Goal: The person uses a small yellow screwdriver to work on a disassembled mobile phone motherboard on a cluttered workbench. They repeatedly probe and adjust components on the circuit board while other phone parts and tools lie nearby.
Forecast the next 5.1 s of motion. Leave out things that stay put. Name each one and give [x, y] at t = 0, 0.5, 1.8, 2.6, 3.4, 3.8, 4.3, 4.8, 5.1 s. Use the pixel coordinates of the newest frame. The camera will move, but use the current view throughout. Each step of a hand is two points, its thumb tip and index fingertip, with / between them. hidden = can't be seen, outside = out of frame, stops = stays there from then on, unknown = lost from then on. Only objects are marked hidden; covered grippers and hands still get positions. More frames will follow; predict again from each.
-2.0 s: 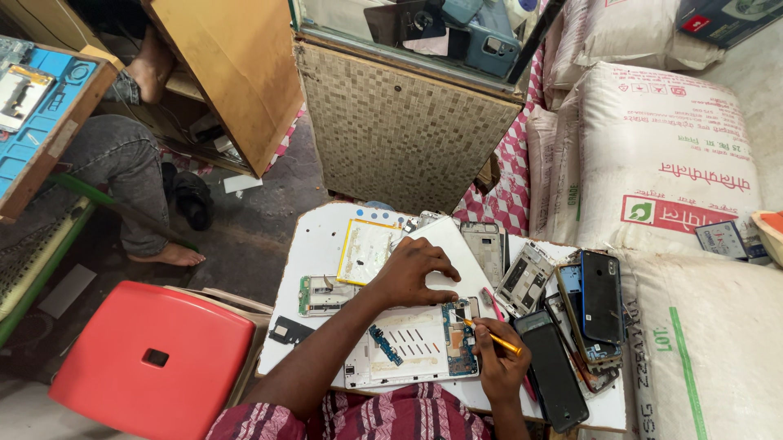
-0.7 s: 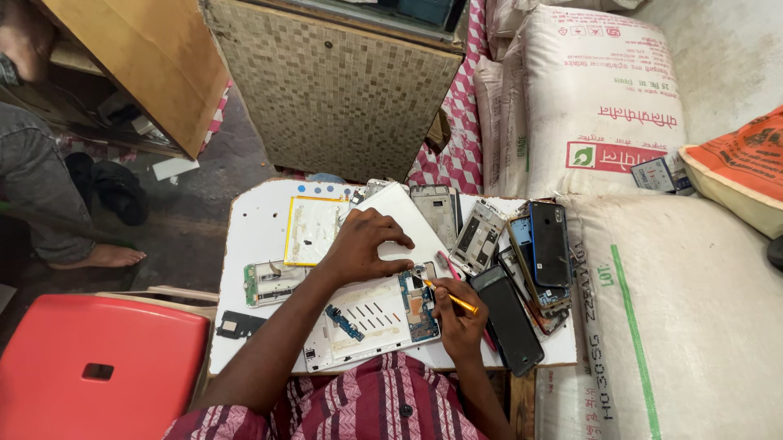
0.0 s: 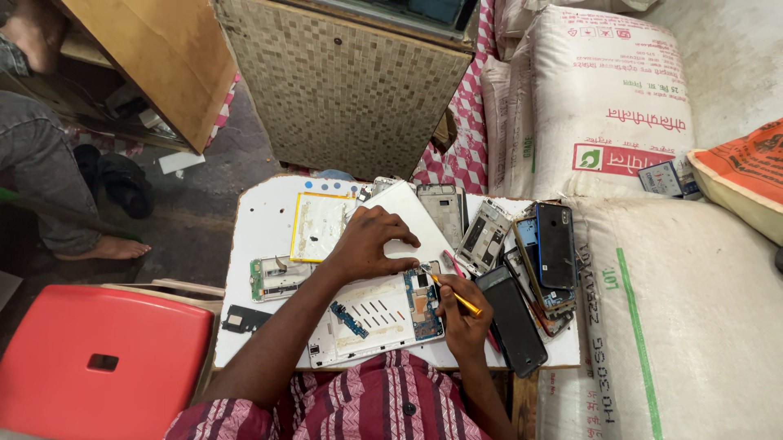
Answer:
right hand: [445, 288]/[441, 277] [445, 290]/[441, 279] [444, 288]/[442, 278] [439, 294]/[436, 285] [439, 295]/[435, 286] [440, 291]/[435, 284] [457, 290]/[446, 298] stops

